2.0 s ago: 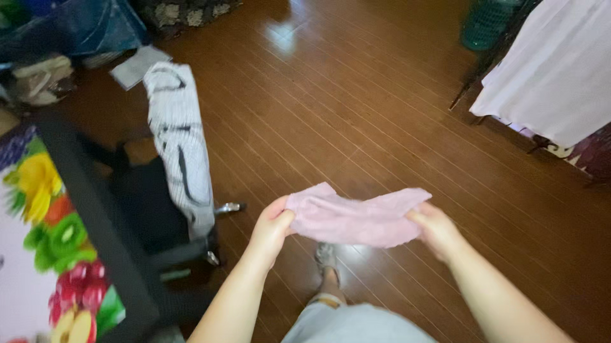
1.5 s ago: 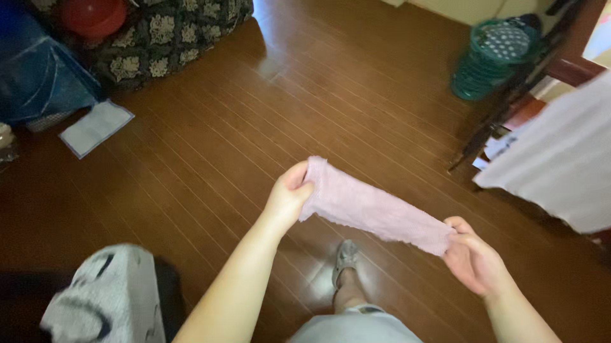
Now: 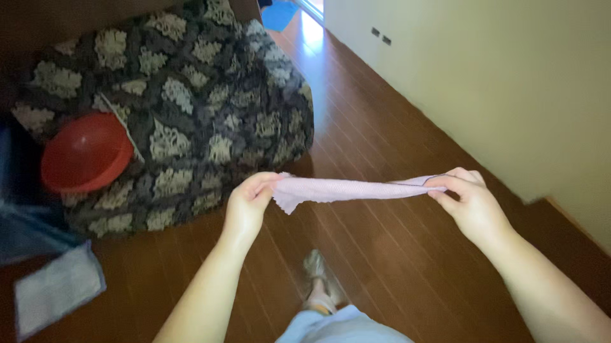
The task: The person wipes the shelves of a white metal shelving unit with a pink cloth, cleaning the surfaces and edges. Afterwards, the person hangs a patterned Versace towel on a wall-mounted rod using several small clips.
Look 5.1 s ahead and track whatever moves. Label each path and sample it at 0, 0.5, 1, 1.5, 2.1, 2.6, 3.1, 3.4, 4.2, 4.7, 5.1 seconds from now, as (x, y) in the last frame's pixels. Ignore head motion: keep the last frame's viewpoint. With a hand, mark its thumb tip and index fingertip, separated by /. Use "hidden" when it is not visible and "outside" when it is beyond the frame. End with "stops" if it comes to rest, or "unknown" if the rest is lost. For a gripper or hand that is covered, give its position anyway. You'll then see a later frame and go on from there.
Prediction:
pink cloth: (355, 190) (372, 21) outside outside outside outside outside outside outside outside outside
left hand: (274, 185)/(281, 179) (320, 5)/(318, 5) outside outside outside outside outside outside outside outside outside
right hand: (431, 195)/(428, 188) (427, 18)/(425, 19) outside outside outside outside outside outside outside outside outside

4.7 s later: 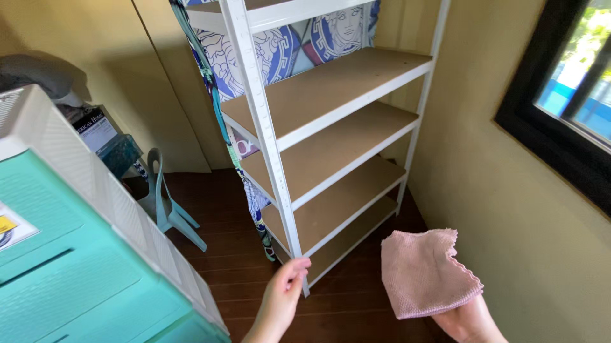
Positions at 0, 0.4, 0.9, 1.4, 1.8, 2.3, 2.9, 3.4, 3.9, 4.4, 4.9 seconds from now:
pink cloth: (425, 272) (395, 107) (334, 93) (350, 73) (316, 87) (301, 72) (270, 132) (250, 104) (300, 99) (380, 74) (338, 82)
left hand: (303, 274)/(308, 261) (275, 169)/(266, 160) (272, 149)/(262, 146) (271, 153)/(263, 150) (271, 162)/(260, 157) (271, 161)/(257, 162) (272, 152)/(258, 154) (272, 149)/(259, 152) (271, 152)/(262, 151) (263, 181)/(256, 174) (339, 91)/(337, 88)
right hand: (451, 258)/(427, 252) (403, 103)/(396, 101) (322, 99)/(321, 100) (357, 65)/(354, 65) (309, 91)/(316, 91) (302, 63)/(300, 62) (275, 131)/(277, 132) (252, 113)/(254, 120) (307, 101)/(305, 99) (373, 82)/(376, 77) (341, 97)/(332, 91)

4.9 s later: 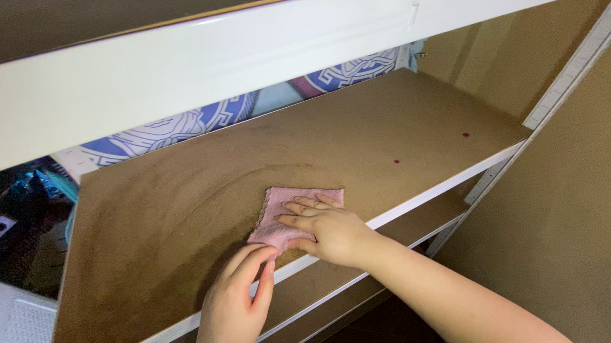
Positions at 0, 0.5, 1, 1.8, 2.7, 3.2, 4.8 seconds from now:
pink cloth: (291, 215) (502, 134) (288, 130) (320, 221) (364, 206) (421, 189) outside
left hand: (273, 264)/(274, 247) (302, 255)/(298, 238) (299, 269)/(287, 252) (298, 265)/(292, 243) (311, 258)/(297, 238) (308, 259)/(294, 241) outside/(68, 156)
right hand: (292, 249)/(282, 219) (500, 147)/(499, 150) (279, 139)/(276, 125) (345, 241)/(322, 222) (379, 221)/(356, 205) (419, 209)/(419, 202) outside

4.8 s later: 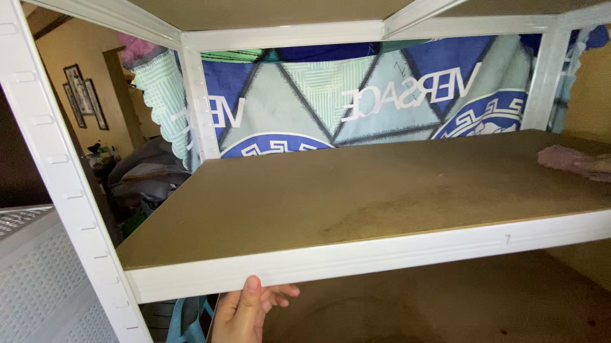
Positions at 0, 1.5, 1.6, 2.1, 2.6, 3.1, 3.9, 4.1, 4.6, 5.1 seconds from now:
pink cloth: (569, 160) (187, 185) (176, 206) (427, 188) (449, 193) (561, 181) outside (561, 148) (491, 200) (464, 143)
left hand: (250, 278)/(276, 267) (273, 274)/(298, 274) (271, 273)/(299, 277) (262, 268)/(294, 281) (243, 267)/(264, 267) (382, 264)/(380, 246) (419, 246)/(425, 237) (418, 242)/(423, 234) (426, 247)/(432, 239) (437, 250)/(445, 243)
right hand: (571, 135)/(580, 138) (195, 190)/(193, 189) (177, 215)/(168, 210) (422, 194)/(437, 192) (453, 216)/(462, 215) (562, 211)/(565, 209) (594, 152)/(577, 150) (537, 147)/(521, 147) (512, 202)/(473, 180) (451, 139)/(436, 144)

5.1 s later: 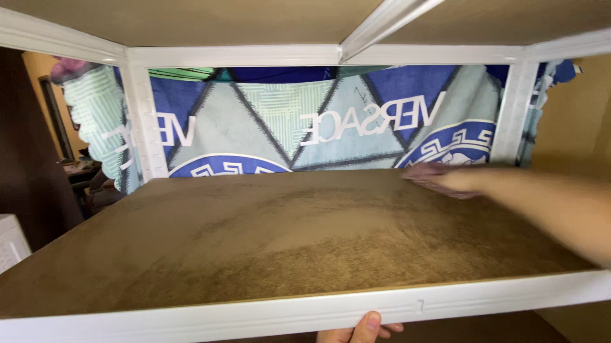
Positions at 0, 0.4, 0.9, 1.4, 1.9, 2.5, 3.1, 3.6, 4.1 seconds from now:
pink cloth: (434, 177) (223, 249) (396, 270) outside outside outside outside outside outside
left hand: (374, 309)/(386, 300) (378, 307)/(389, 297) outside outside outside outside outside outside outside
right hand: (420, 172)/(406, 175) (231, 254)/(237, 225) (382, 289)/(395, 280) outside outside outside outside outside outside

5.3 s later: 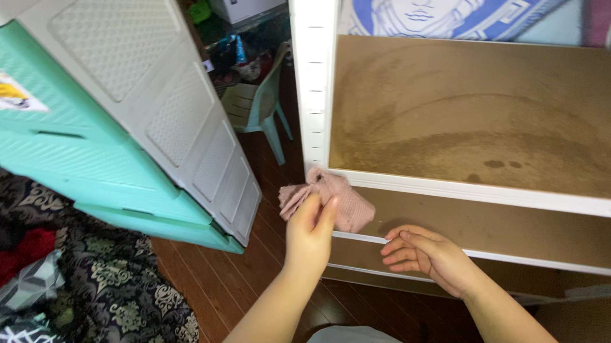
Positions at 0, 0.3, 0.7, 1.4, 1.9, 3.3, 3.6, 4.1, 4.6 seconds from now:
pink cloth: (327, 199) (403, 184) (582, 197) outside outside outside outside outside outside
left hand: (333, 202)/(328, 206) (411, 192)/(405, 194) outside/(598, 200) outside outside outside outside outside outside
right hand: (406, 232)/(388, 239) (469, 255)/(449, 256) (601, 281)/(573, 274) outside outside outside outside outside outside

